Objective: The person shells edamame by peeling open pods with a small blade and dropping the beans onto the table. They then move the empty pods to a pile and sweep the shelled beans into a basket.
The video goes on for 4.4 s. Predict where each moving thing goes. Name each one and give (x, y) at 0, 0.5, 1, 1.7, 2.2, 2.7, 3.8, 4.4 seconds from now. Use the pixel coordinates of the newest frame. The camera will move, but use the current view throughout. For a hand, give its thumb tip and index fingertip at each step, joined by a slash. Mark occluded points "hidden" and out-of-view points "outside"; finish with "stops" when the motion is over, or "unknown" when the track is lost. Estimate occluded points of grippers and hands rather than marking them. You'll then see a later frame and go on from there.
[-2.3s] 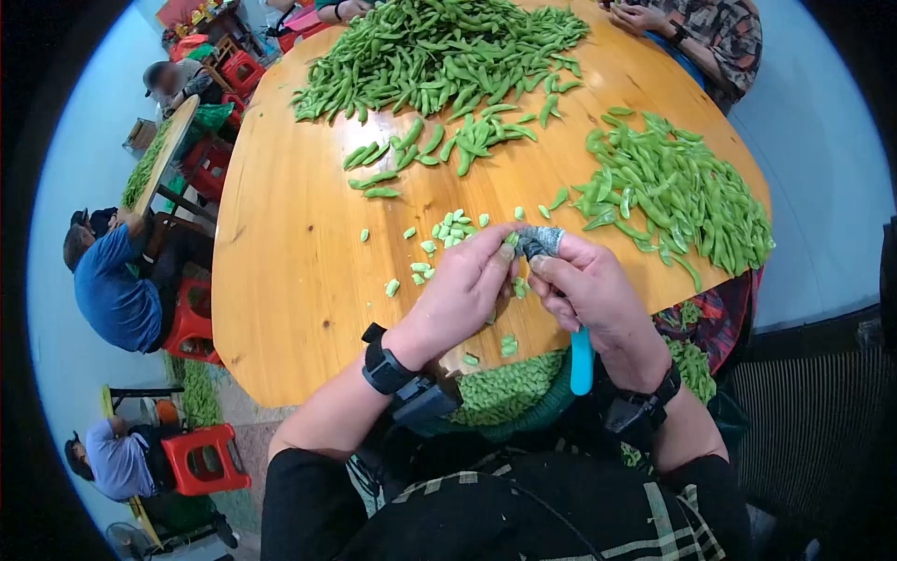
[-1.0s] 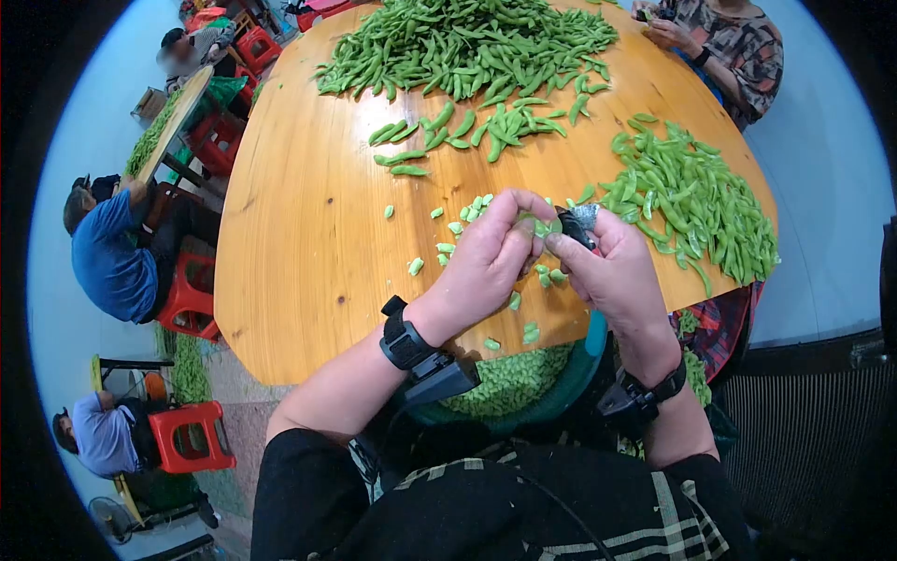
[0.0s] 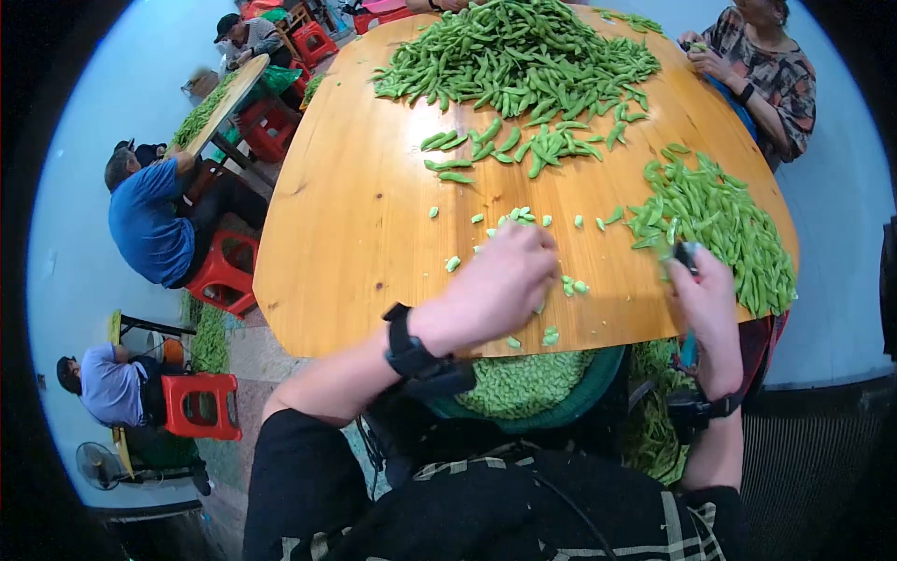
small knife with turquoise handle: (687, 306) (647, 316) (623, 323) (625, 320) (611, 322) (688, 323) (607, 335) (608, 322)
green edamame pod: (455, 177) (508, 193) (579, 242) (572, 247) (570, 250) (669, 254) hidden hidden
green edamame pod: (448, 164) (448, 164) (448, 164) (448, 164) (448, 164) (460, 161) (572, 259) (564, 261)
left hand: (546, 276)/(554, 269) (500, 203)/(503, 198) (577, 263)/(583, 235) (555, 241)/(575, 238) (564, 256)/(581, 246) (449, 172)/(460, 162) (568, 278)/(586, 249) (559, 252)/(568, 269)
right hand: (671, 263)/(672, 266) (631, 266)/(615, 247) (595, 276)/(587, 276) (596, 272)/(577, 266) (589, 285)/(578, 271) (683, 280)/(676, 269) (590, 285)/(581, 284) (585, 284)/(573, 282)

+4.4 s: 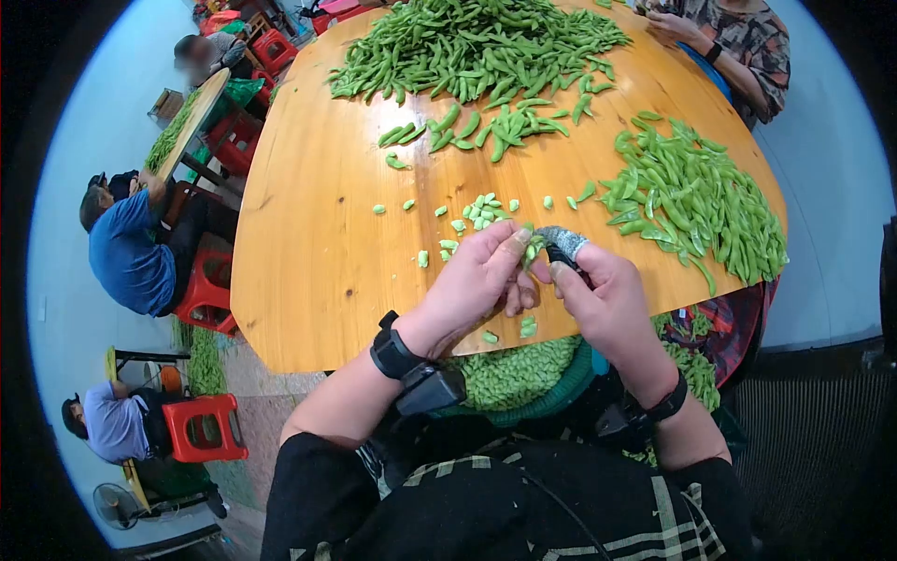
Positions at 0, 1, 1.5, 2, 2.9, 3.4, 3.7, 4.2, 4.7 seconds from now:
small knife with turquoise handle: (586, 309) (674, 286) (575, 277) (591, 289) (601, 298) (616, 294) (673, 280) (615, 275) (608, 290)
green edamame pod: (533, 248) (641, 222) hidden hidden hidden hidden hidden hidden hidden
short green edamame pod: (395, 161) (456, 188) (503, 211) (524, 215) (538, 233) (568, 233) (631, 220) hidden hidden
green edamame pod: hidden hidden hidden hidden hidden hidden (496, 147) (541, 193) (553, 217)
left hand: (526, 238)/(539, 255) (394, 177)/(401, 165) (522, 222)/(519, 215) (528, 227)/(538, 200) (526, 228)/(551, 213) (525, 264)/(541, 250) (507, 156)/(497, 156) (537, 215)/(536, 197) (551, 244)/(548, 214)
right hand: (556, 271)/(544, 269) (665, 232)/(656, 229) (552, 242)/(543, 231) (562, 244)/(553, 246) (564, 258)/(545, 257) (599, 253)/(587, 237) (655, 242)/(657, 245) (585, 234)/(573, 230) (575, 246)/(572, 256)

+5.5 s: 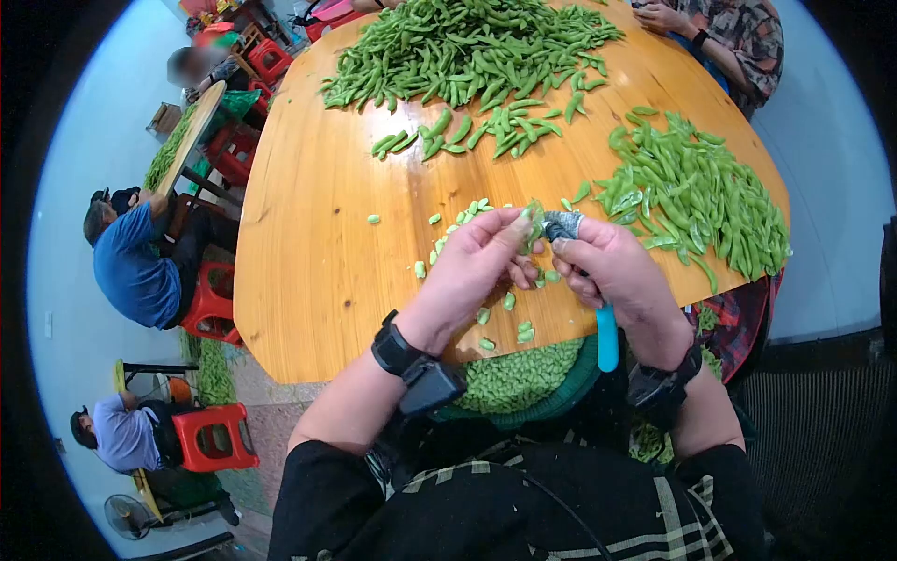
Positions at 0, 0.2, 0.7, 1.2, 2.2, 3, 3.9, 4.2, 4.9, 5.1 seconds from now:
small knife with turquoise handle: (594, 295) (589, 299) (581, 289) (592, 283) (593, 296) (703, 271) (606, 338) (595, 343) (591, 319) (586, 316)
green edamame pod: (534, 223) (530, 220) (537, 213) (535, 226) (558, 234) hidden hidden hidden hidden hidden
green edamame pod: hidden hidden hidden hidden (538, 221) (538, 221) (552, 261) (543, 265) (530, 246) (528, 242)
left hand: (522, 223)/(540, 216) (530, 220)/(548, 217) (520, 218)/(535, 214) (533, 262)/(557, 238) (529, 244)/(537, 262) (498, 251)/(507, 240) (553, 281)/(557, 245) (543, 286)/(546, 258) (522, 241)/(543, 230) (516, 242)/(544, 255)
right hand: (555, 248)/(551, 255) (553, 246)/(541, 252) (555, 234)/(540, 230) (552, 237)/(542, 229) (562, 227)/(577, 246) (691, 211)/(687, 220) (575, 287)/(563, 292) (569, 289)/(560, 292) (557, 265)/(543, 272) (556, 257)/(544, 263)

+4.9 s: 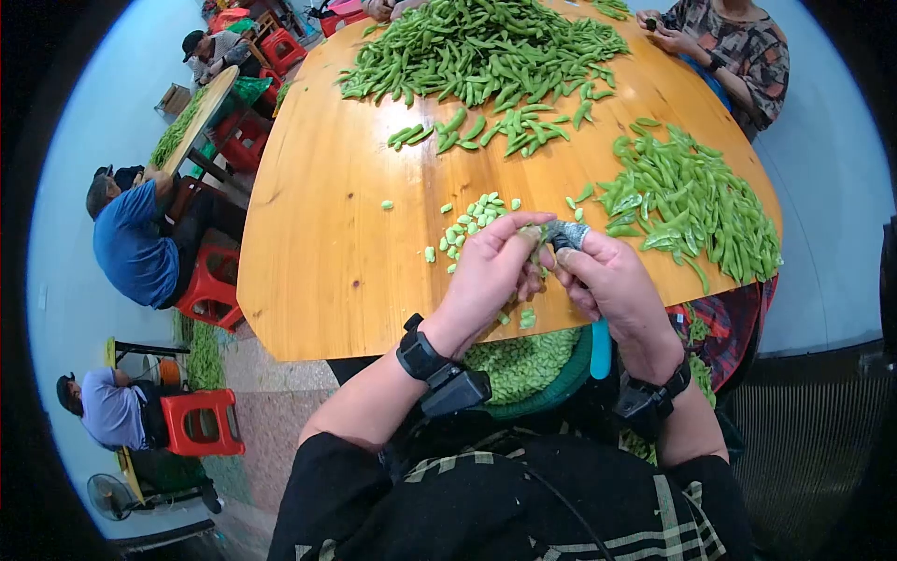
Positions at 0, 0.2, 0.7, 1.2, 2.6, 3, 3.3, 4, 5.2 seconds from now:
small knife with turquoise handle: (591, 304) (587, 301) (595, 300) (684, 294) (653, 284) (591, 280) (608, 289) (608, 314) (590, 291)
green edamame pod: (537, 236) (535, 232) (545, 229) (660, 241) hidden hidden hidden hidden hidden
green edamame pod: hidden hidden hidden hidden (436, 125) (532, 215) (533, 217) (552, 246) (557, 238)
left hand: (531, 229)/(550, 222) (525, 230)/(550, 244) (525, 244)/(545, 252) (576, 240)/(592, 226) (437, 143)/(437, 142) (550, 227)/(551, 222) (547, 233)/(548, 212) (551, 265)/(565, 227) (545, 225)/(564, 218)
right hand: (562, 253)/(549, 259) (561, 245)/(551, 250) (572, 242)/(565, 246) (682, 243)/(671, 230) (639, 243)/(632, 222) (565, 252)/(556, 241) (578, 255)/(570, 256) (576, 266)/(564, 269) (562, 247)/(558, 246)

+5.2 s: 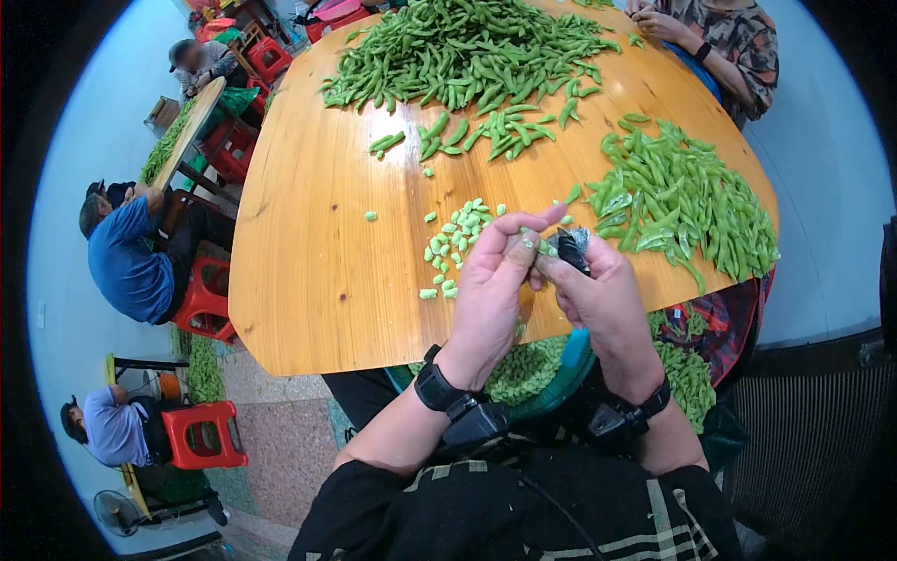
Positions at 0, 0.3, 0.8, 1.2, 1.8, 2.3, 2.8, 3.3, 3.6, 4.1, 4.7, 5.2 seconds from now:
small knife with turquoise handle: (577, 300) (584, 289) (589, 313) (641, 289) (689, 259) (598, 297) (594, 330) (589, 322) (595, 285) (585, 298) (582, 291) (594, 286)
green edamame pod: (541, 247) (537, 245) (551, 281) (607, 240) hidden hidden hidden hidden hidden hidden hidden hidden
green edamame pod: (391, 142) (391, 142) (391, 142) (391, 142) (446, 163) (520, 197) (544, 259) (531, 257) (479, 233) (537, 260) (540, 265) (546, 254)
left hand: (528, 234)/(548, 225) (496, 254)/(502, 233) (509, 284)/(515, 282) (504, 244)/(500, 235) (396, 137)/(392, 128) (512, 219)/(511, 193) (536, 273)/(534, 254) (507, 248)/(526, 242) (477, 225)/(490, 211) (522, 267)/(525, 226) (523, 262)/(538, 254) (510, 266)/(540, 260)
right hand: (547, 256)/(543, 255) (546, 265)/(556, 270) (554, 290)/(569, 293) (615, 263)/(623, 246) (675, 238)/(677, 213) (574, 251)/(558, 243) (561, 287)/(550, 291) (558, 271)/(538, 266) (570, 250)/(560, 235) (550, 256)/(545, 257) (546, 260)/(547, 263) (568, 241)/(568, 246)

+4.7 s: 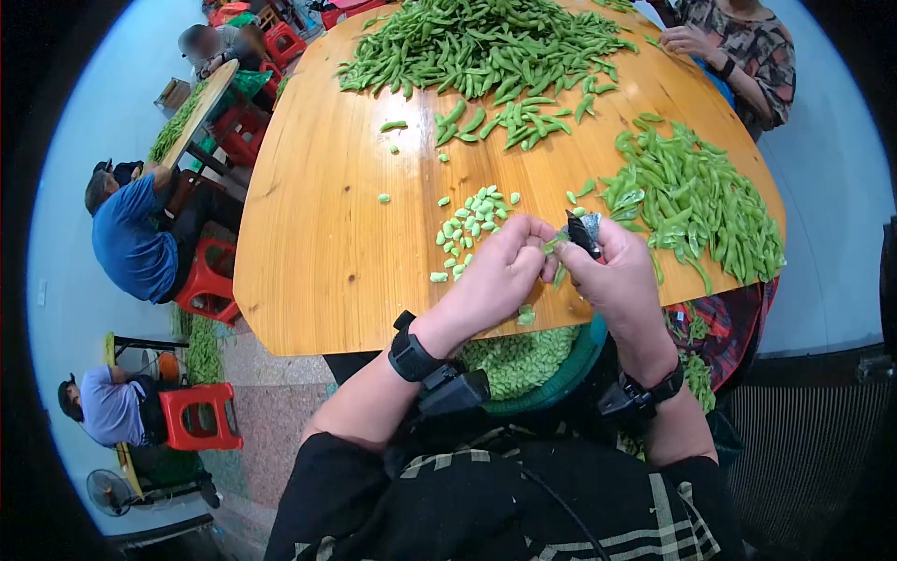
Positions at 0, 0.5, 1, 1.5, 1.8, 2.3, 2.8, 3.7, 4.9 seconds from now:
small knife with turquoise handle: (594, 280) (606, 277) (688, 279) (606, 274) (594, 305) (584, 307) (606, 280) (576, 292) (574, 303)
green edamame pod: (556, 250) (563, 239) (667, 215) hidden hidden hidden hidden hidden hidden
green edamame pod: (394, 125) (394, 125) (395, 122) (503, 172) (541, 225) (539, 234) (498, 219) (526, 261) hidden
left hand: (537, 249)/(552, 243) (524, 252)/(553, 248) (394, 128)/(398, 118) (496, 188)/(501, 164) (534, 246)/(541, 215) (529, 241)/(540, 221) (494, 210)/(512, 194) (529, 241)/(519, 246) (545, 260)/(552, 259)
right hand: (560, 247)/(561, 251) (583, 230)/(582, 236) (684, 235)/(679, 213) (581, 228)/(565, 213) (560, 260)/(551, 265) (557, 254)/(544, 255) (578, 233)/(566, 226) (536, 267)/(553, 277) (553, 265)/(573, 271)

